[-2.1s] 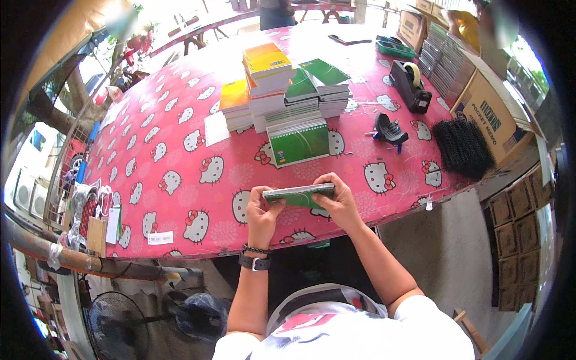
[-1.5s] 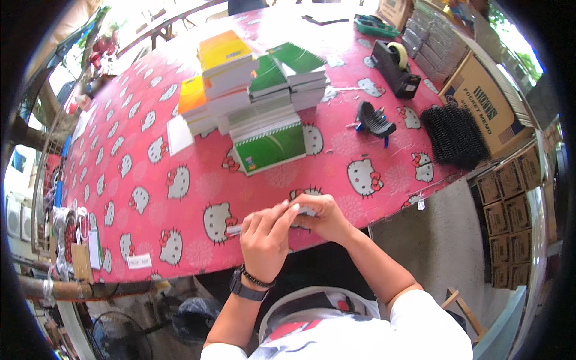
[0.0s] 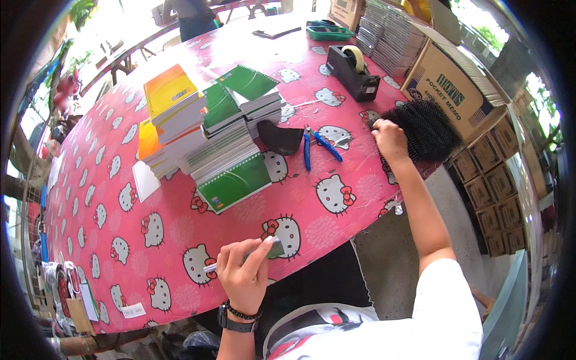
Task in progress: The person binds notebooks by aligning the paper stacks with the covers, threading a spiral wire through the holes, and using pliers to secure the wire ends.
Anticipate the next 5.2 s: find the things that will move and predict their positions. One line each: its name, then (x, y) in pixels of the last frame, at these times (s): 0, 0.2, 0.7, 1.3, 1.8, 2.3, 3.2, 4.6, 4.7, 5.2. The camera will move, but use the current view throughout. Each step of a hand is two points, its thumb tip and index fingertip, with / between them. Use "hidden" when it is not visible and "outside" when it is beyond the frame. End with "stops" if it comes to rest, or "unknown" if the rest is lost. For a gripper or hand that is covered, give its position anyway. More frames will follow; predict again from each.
black rubber pad: (280, 138) (280, 138) (280, 138) (280, 138) (280, 138) (280, 138) (280, 138) (305, 208) (305, 210) (290, 237)
black spiral wire: hidden (374, 144) (296, 232) (303, 230) (310, 238) (307, 233) (296, 240) (313, 237) (308, 242) (304, 249)
left hand: (261, 252)/(269, 241) (262, 250)/(269, 238) (266, 251)/(266, 240) (278, 251)/(272, 244) (280, 252)/(273, 245) (280, 253)/(273, 245) (276, 256)/(270, 248) (278, 262)/(269, 256) (273, 263)/(263, 260) (268, 266)/(259, 264)
right hand: (375, 131)/(376, 126) (365, 134)/(363, 124) (286, 250)/(282, 233) (302, 238)/(295, 225) (303, 232)/(291, 231) (299, 241)/(289, 231) (294, 254)/(279, 238) (305, 204)/(295, 180) (308, 223)/(296, 194) (304, 252)/(283, 236)

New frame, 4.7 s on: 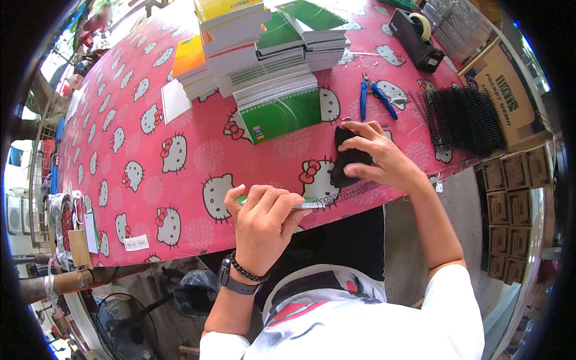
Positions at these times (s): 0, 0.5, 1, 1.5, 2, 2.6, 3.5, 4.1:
black rubber pad: (350, 158) (337, 182) (327, 174) (337, 151) (340, 143) (340, 143) (339, 149) (317, 186)
black spiral wire: (351, 193) (346, 200) (347, 199) (343, 194) (330, 189) (329, 194) (352, 217) (322, 211)
left hand: (306, 209)/(297, 203) (300, 211)/(291, 207) (302, 205)/(287, 192) (297, 203)/(291, 197) (296, 198)/(291, 192) (298, 198)/(290, 197) (296, 214)/(281, 207) (299, 212)/(272, 173)
right hand: (349, 174)/(343, 139) (351, 202)/(324, 181) (347, 177)/(321, 175) (336, 181)/(336, 152) (315, 200)/(315, 185) (318, 201)/(314, 187) (342, 180)/(334, 143) (328, 196)/(308, 177)

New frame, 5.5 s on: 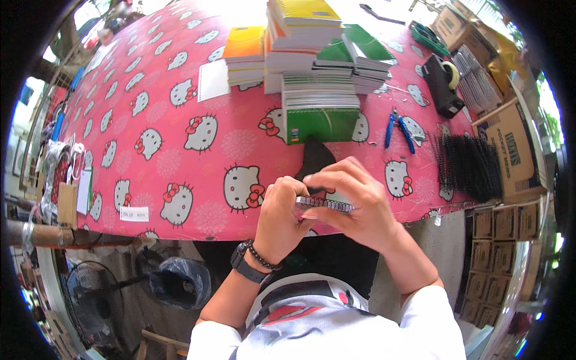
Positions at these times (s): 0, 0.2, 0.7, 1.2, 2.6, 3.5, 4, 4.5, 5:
green pocket notebook: (317, 204) (322, 208) (299, 208) (160, 182) (154, 185) stops
green pocket notebook: (322, 125) (322, 125) (322, 125) (322, 125) (296, 189) (292, 194) (291, 198) (289, 201) (289, 205)
black rubber pad: (316, 157) (316, 157) (316, 157) (321, 178) (380, 188) (380, 188) (380, 188) (380, 188) (381, 159)
black spiral wire: (324, 203) (338, 197) (302, 203) (142, 185) stops
black spiral wire: hidden hidden hidden hidden hidden hidden (355, 190) (347, 205) (366, 211)
left hand: (318, 209)/(301, 192) (320, 209)/(309, 190) (304, 206)/(293, 197) (158, 205)/(141, 200) (292, 201)/(286, 177) (303, 199)/(308, 186) unknown
right hand: (310, 215)/(313, 179) (312, 207)/(320, 187) (299, 217)/(307, 196) (324, 177)/(320, 152) (304, 178)/(307, 169) (402, 157)/(398, 140) (344, 200)/(342, 186) (338, 209)/(330, 189) (386, 166)/(398, 158)

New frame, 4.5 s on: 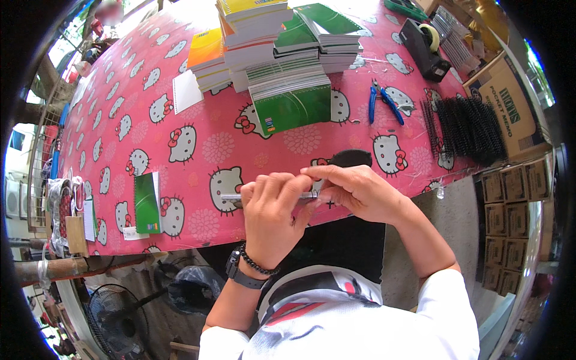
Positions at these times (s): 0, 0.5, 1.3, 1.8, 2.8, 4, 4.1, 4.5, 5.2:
green pocket notebook: (269, 197) (270, 202) (269, 206) (270, 202) (275, 189) (286, 204) (284, 203) (283, 221) (150, 201)
black rubber pad: (349, 164) (364, 135) (351, 182) (320, 201) (288, 183) (293, 156) stops
black spiral wire: (331, 191) (353, 195) (338, 211) (320, 208) (332, 193) (304, 182) (302, 187) (289, 204) (166, 198)
left hand: (316, 199)/(307, 186) (318, 213)/(308, 198) (290, 213)/(276, 205) (296, 212)/(274, 174) (286, 200)/(253, 186) (271, 204)/(259, 196) (270, 208)/(255, 200) (271, 222)/(257, 216) (140, 198)/(125, 190)
right hand: (322, 197)/(310, 178) (373, 142)/(385, 131) (390, 188)/(337, 183) (347, 220)/(312, 200) (295, 197)/(278, 178) (271, 208)/(272, 184) (265, 214)/(267, 190) (270, 228)/(267, 214) (315, 184)/(316, 163)

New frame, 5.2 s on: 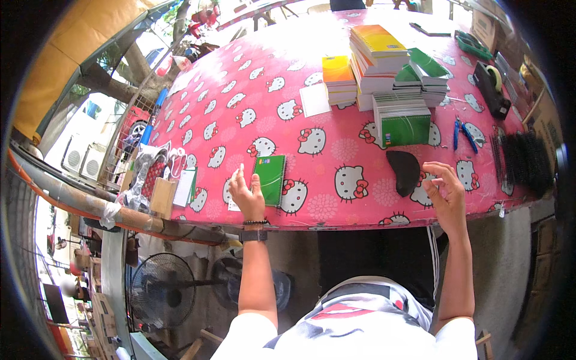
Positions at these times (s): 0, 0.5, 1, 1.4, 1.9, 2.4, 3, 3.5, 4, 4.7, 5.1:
green pocket notebook: (405, 130) (405, 130) (405, 130) (405, 130) (405, 130) (402, 133) (409, 137) (409, 141) (407, 141) (396, 157) (397, 180)
black rubber pad: (404, 170) (405, 169) (419, 184) (451, 164) stops
left hand: (260, 175)/(245, 165) (261, 192)/(258, 180) (242, 199)/(231, 193) (256, 180)/(241, 170) (364, 181)/(349, 158) (388, 142)/(378, 125) (388, 147)/(386, 139) (385, 149)/(383, 139) (388, 144)/(376, 126) (377, 163)/(368, 145) (378, 182)/(373, 156)
right hand: (424, 181)/(426, 167) (404, 171)/(406, 159) (422, 184)/(418, 177) (421, 125)/(420, 114) (407, 118)/(406, 109) (416, 132)/(413, 124) (426, 118)/(428, 108) (428, 124)/(430, 117) (426, 139)/(425, 130) (415, 164)/(414, 140) (400, 187)/(404, 181)

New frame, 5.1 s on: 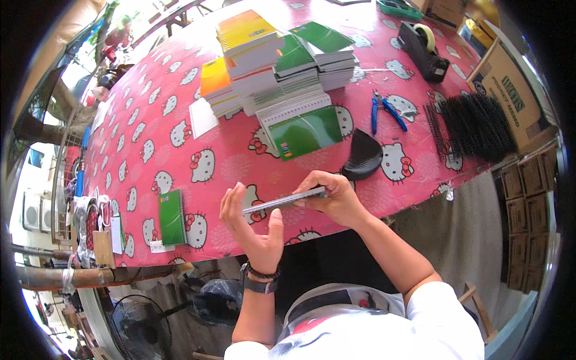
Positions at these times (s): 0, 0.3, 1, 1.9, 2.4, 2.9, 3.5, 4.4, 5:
green pocket notebook: (284, 202) (282, 207) (285, 208) (290, 208) (292, 215) (282, 207) (274, 205) stops
black spiral wire: hidden hidden hidden (332, 192) (366, 197) (314, 178) (304, 179) stops
left hand: (264, 207)/(241, 188) (289, 209)/(298, 196) (296, 211)/(304, 197) (307, 207)/(306, 198) (322, 208)/(312, 206) (294, 187)/(287, 184) (280, 181)/(277, 179) stops
right hand: (297, 202)/(300, 194) (358, 158)/(354, 148) (412, 115)/(407, 103) (331, 203)/(314, 173) (421, 66)/(419, 75) (422, 53)/(428, 59) (437, 46)/(439, 49) (434, 61)/(434, 64) (435, 59)/(435, 62)

